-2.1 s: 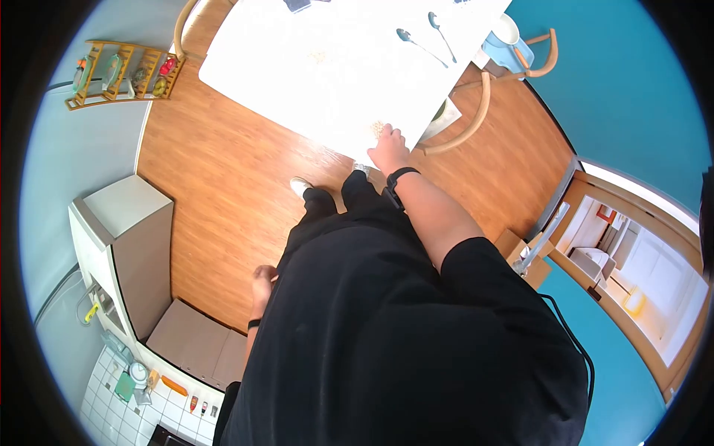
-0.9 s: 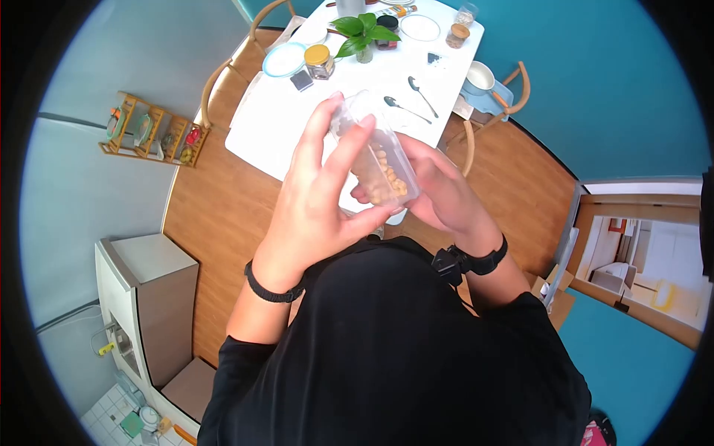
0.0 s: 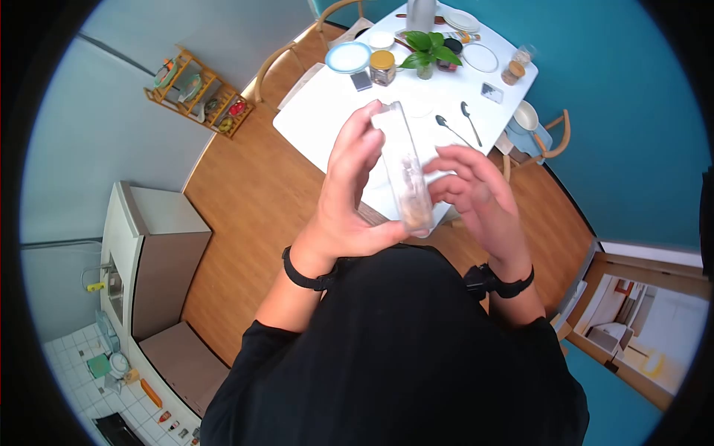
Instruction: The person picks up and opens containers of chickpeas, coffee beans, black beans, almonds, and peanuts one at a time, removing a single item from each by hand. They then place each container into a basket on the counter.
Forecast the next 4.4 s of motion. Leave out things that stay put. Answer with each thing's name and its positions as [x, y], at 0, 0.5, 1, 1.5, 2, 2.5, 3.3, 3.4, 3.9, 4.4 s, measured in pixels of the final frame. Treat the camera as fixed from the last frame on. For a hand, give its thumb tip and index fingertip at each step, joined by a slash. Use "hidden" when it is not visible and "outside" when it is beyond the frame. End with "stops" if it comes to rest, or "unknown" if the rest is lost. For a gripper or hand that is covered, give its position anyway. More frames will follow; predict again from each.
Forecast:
clear plastic box of chickpeas: [405, 169] [426, 177] [411, 183] [443, 203] [445, 210] [439, 196] [444, 197] [444, 198] [437, 202] [430, 195]
single chickpea: hidden hidden hidden hidden hidden hidden hidden hidden [453, 187] [543, 155]
left hand: [420, 229]/[375, 123] [417, 231]/[376, 115] [410, 227]/[374, 130] [430, 253]/[396, 132] [433, 261]/[406, 138] [433, 240]/[399, 130] [437, 242]/[408, 131] [438, 242]/[408, 130] [427, 247]/[400, 134] [424, 242]/[390, 133]
right hand: [475, 180]/[439, 156] [447, 215]/[433, 169] [424, 221]/[417, 189] [513, 141]/[480, 113] [518, 100]/[479, 103] [484, 180]/[484, 169] [467, 185]/[467, 174] [467, 186]/[466, 175] [463, 192]/[461, 181] [551, 157]/[538, 151]

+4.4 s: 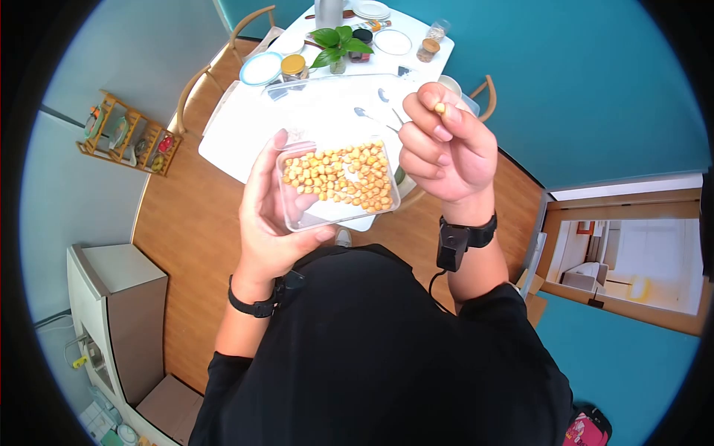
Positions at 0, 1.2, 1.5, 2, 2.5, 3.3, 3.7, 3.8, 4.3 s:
clear plastic box of chickpeas: [338, 183] [334, 163] [333, 169] [357, 198] [354, 186] stops
clear plastic box of coffee beans: [277, 89] [277, 89] [277, 89] [277, 89] [277, 89] [273, 82] [259, 98] [258, 96] [250, 83]
left hand: [336, 232]/[283, 131] [325, 190]/[295, 129] [319, 190]/[299, 151] [280, 244]/[275, 238] [257, 202]/[254, 197] [284, 89]/[265, 81] [264, 108]/[255, 94] [260, 107]/[250, 95] [246, 109]/[232, 79]
right hand: [451, 109]/[432, 105] [348, 168]/[345, 124] [342, 178]/[344, 143] [364, 202]/[367, 200] [365, 189]/[371, 199] [333, 278]/[332, 284] [342, 262]/[341, 268] [353, 243]/[350, 250] [282, 108]/[282, 109]

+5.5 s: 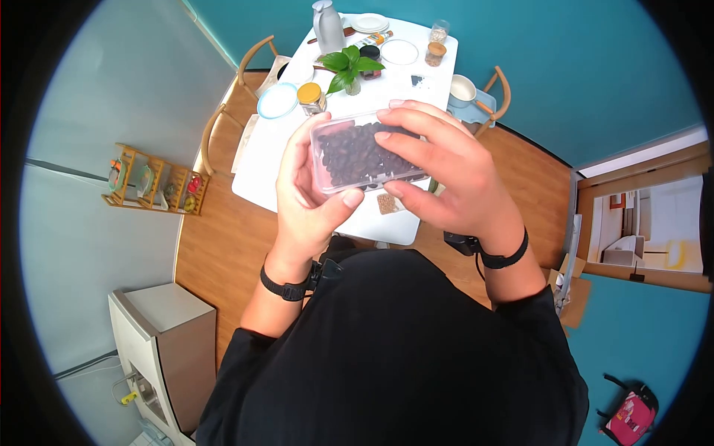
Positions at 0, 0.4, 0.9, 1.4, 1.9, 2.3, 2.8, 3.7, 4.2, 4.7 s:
clear plastic box of coffee beans: [370, 153] [361, 147] [395, 170] [392, 204] [384, 203] [385, 201] [391, 202] [383, 202] [378, 202] [392, 195]
single coffee bean: hidden hidden hidden hidden hidden hidden hidden [410, 177] [472, 141] [492, 130]
left hand: [362, 192]/[324, 113] [360, 180]/[324, 109] [380, 214]/[341, 116] [381, 260]/[331, 141] [375, 257]/[324, 143] [375, 252]/[324, 140] [384, 254]/[334, 141] unknown
right hand: [391, 185]/[385, 141] [386, 171]/[385, 140] [422, 123]/[414, 95] [429, 72]/[400, 74] [420, 72]/[400, 70] [464, 100]/[466, 83] [450, 166]/[444, 157] [423, 180]/[419, 169] [482, 143]/[455, 139] [504, 133]/[483, 126]

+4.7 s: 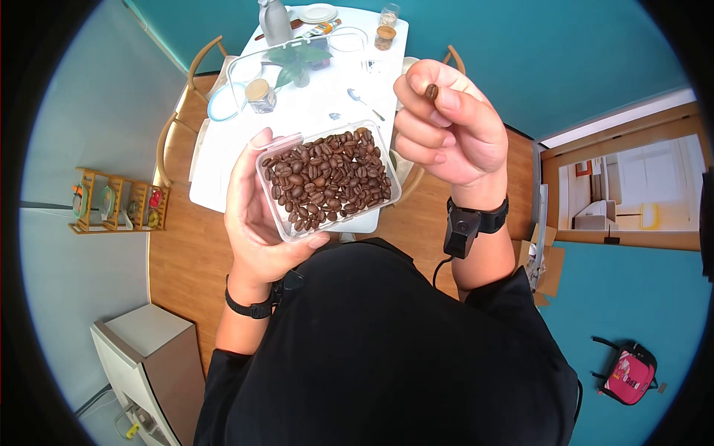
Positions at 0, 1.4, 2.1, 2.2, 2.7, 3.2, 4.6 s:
clear plastic box of coffee beans: [328, 180] [315, 167] [324, 162] [325, 161] [322, 144] [321, 141] [228, 228]
left hand: [329, 237]/[259, 130] [317, 226]/[246, 121] [325, 219]/[254, 120] [326, 217]/[255, 120] [328, 195]/[268, 114] [314, 165]/[288, 124] [228, 238]/[221, 234]
right hand: [447, 93]/[420, 88] [378, 118]/[365, 95] [404, 94]/[388, 90] [405, 94]/[389, 92] [373, 114]/[358, 78] [333, 146]/[335, 105] [357, 191]/[349, 176]

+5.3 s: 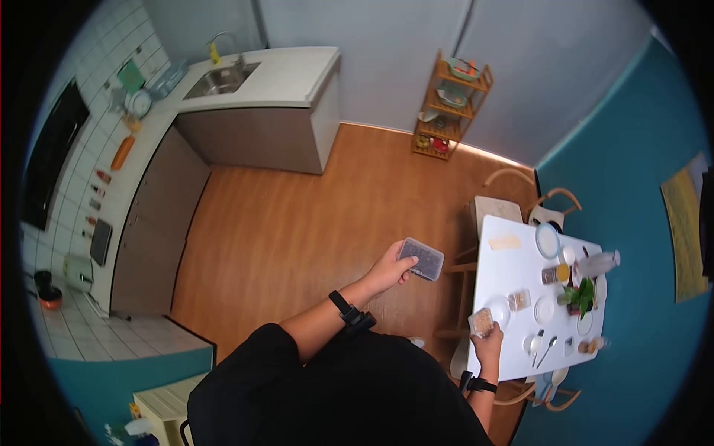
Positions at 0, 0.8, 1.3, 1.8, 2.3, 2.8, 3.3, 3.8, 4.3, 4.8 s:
clear plastic box of chickpeas: [481, 323] [241, 186] [196, 156] [147, 128] [141, 118] [136, 127] [143, 122] [142, 125] [142, 126] [134, 127]
clear plastic box of coffee beans: [421, 259] [206, 218] [154, 184] [134, 154] [127, 149] [121, 157] [119, 158] [116, 159] stops
left hand: [413, 258]/[413, 247] [186, 210]/[185, 209] [141, 169]/[137, 172] [124, 146]/[118, 149] [119, 138]/[114, 141] [114, 142]/[111, 148] [113, 151]/[112, 155] stops
right hand: [472, 338]/[493, 324] [246, 193]/[245, 171] [199, 153]/[192, 143] [145, 124]/[145, 123] [140, 117]/[137, 108] [136, 120]/[134, 120] [141, 121]/[142, 118] [139, 124]/[144, 120] [139, 126]/[142, 122] [130, 127]/[132, 122]

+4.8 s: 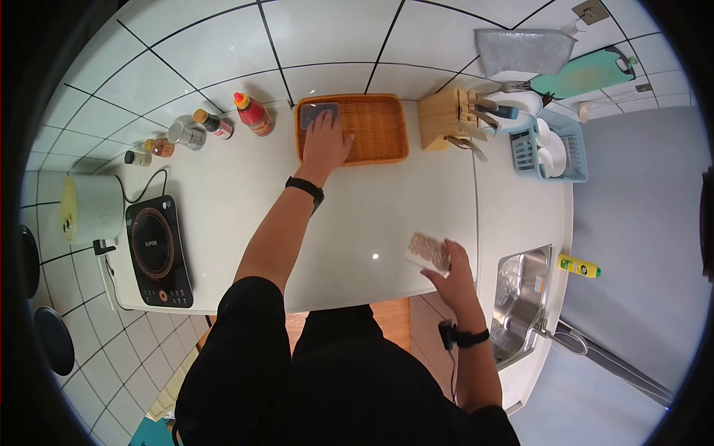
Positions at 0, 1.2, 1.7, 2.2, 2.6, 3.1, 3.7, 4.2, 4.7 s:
clear plastic box of chickpeas: [430, 253] [371, 115] [377, 113] [378, 112] [376, 111] [376, 111] [376, 111] hidden hidden
left hand: [350, 134]/[336, 116] [338, 139]/[334, 117] [337, 139]/[334, 117] [336, 139]/[333, 116] [333, 133]/[330, 115] [317, 335]/[313, 333] [362, 430]/[363, 428] outside outside
right hand: [426, 271]/[446, 242] [375, 125]/[383, 104] [364, 135]/[372, 116] [374, 127]/[376, 112] [420, 268]/[420, 259] [441, 350]/[442, 352] [382, 334]/[384, 336] [318, 427]/[323, 428] [271, 444]/[272, 444]

